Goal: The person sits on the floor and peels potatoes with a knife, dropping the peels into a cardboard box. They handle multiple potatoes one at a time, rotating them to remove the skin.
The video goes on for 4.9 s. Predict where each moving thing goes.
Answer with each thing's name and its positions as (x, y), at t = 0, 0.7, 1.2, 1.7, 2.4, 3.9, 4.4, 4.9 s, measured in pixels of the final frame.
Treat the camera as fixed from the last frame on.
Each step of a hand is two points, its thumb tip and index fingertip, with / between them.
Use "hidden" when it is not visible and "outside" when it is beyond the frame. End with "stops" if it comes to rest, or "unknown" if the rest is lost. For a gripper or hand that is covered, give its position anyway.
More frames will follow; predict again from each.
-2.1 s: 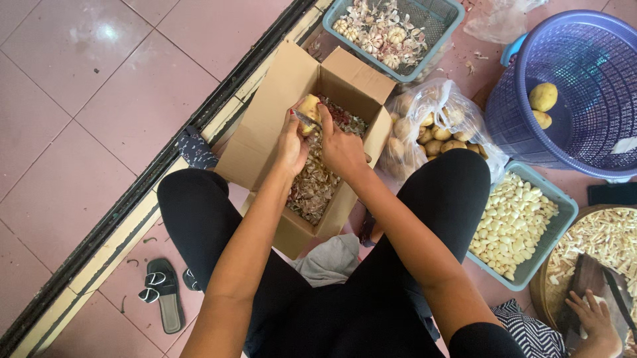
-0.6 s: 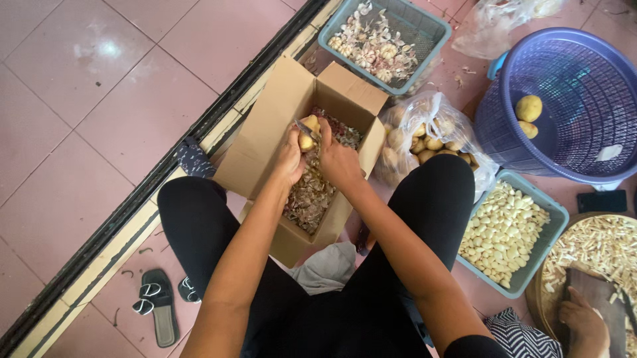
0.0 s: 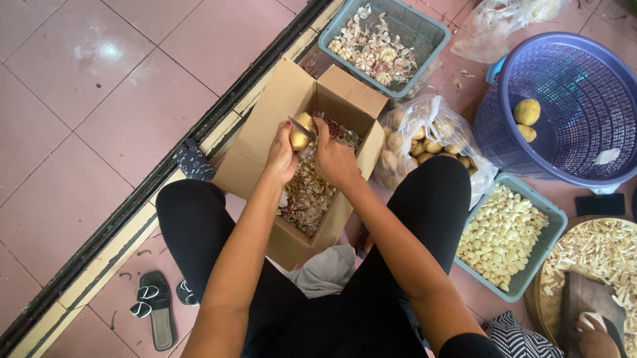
partly peeled yellow potato: (301, 131) (302, 135) (303, 134) (304, 137) (301, 139) (306, 144) (298, 129) (304, 132)
left hand: (287, 124)/(299, 119) (289, 127)/(299, 126) (288, 126)/(299, 125) (290, 128)/(301, 128) (287, 128)/(302, 132) (296, 131)/(305, 132) (298, 130)/(294, 119) (290, 126)/(297, 117)

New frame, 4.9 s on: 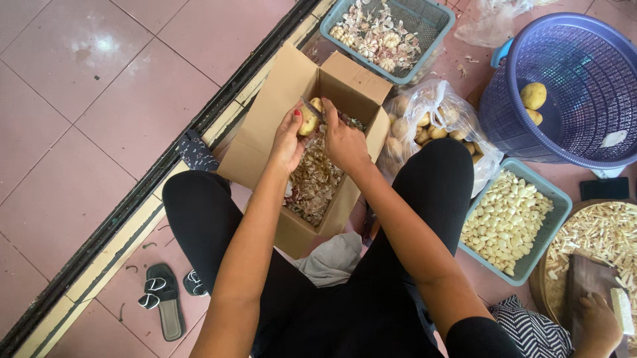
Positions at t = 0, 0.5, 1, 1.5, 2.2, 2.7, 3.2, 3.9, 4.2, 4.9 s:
partly peeled yellow potato: (310, 117) (310, 121) (311, 125) (308, 124) (309, 125) (307, 122) (314, 122) (299, 115) (297, 115) (292, 115)
small paring knife: (321, 118) (322, 119) (323, 118) (320, 115) (324, 115) (323, 116) (330, 111) (306, 128) stops
left hand: (296, 111)/(302, 102) (299, 115)/(306, 108) (301, 117)/(307, 110) (297, 117)/(304, 110) (296, 117)/(304, 117) (291, 112)/(302, 114) (306, 119)/(309, 114) (285, 108)/(300, 104) (282, 110)/(294, 102) (273, 109)/(296, 108)
right hand: (330, 132)/(327, 97) (329, 128)/(329, 103) (329, 127)/(329, 105) (327, 132)/(326, 103) (327, 131)/(327, 109) (327, 130)/(327, 107) (329, 126)/(333, 111) (314, 143)/(312, 105) stops

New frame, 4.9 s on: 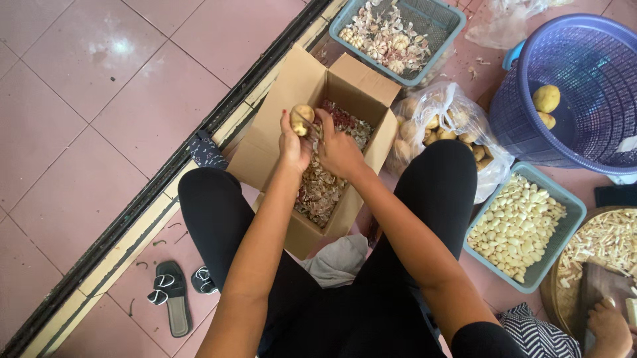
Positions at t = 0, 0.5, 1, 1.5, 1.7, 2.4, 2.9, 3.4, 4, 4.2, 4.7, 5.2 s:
partly peeled yellow potato: (302, 118) (299, 118) (299, 120) (304, 123) (306, 129) (310, 121) (313, 123) (304, 121) (299, 123) (301, 126) (307, 132) (298, 128)
small paring knife: (316, 130) (309, 138) (306, 135) (308, 132) (312, 126) (329, 124) (347, 122) (317, 132) (310, 137) (310, 136) (313, 137) (306, 137)
left hand: (283, 112)/(305, 111) (280, 113)/(301, 111) (280, 115)/(299, 111) (287, 117)/(304, 115) (291, 120)/(310, 119) (302, 114)/(294, 110) (293, 108)/(315, 118) (288, 112)/(296, 110) (283, 115)/(297, 108) (284, 117)/(300, 111) (292, 123)/(308, 120) (281, 115)/(301, 115)
right hand: (322, 144)/(323, 109) (320, 152)/(315, 112) (315, 147)/(313, 112) (316, 141)/(318, 116) (319, 139)/(322, 118) (315, 135)/(327, 118) (330, 123)/(330, 114) (323, 143)/(321, 113) (321, 148)/(315, 114) (321, 146)/(317, 116) (319, 147)/(322, 127) (316, 144)/(317, 120)

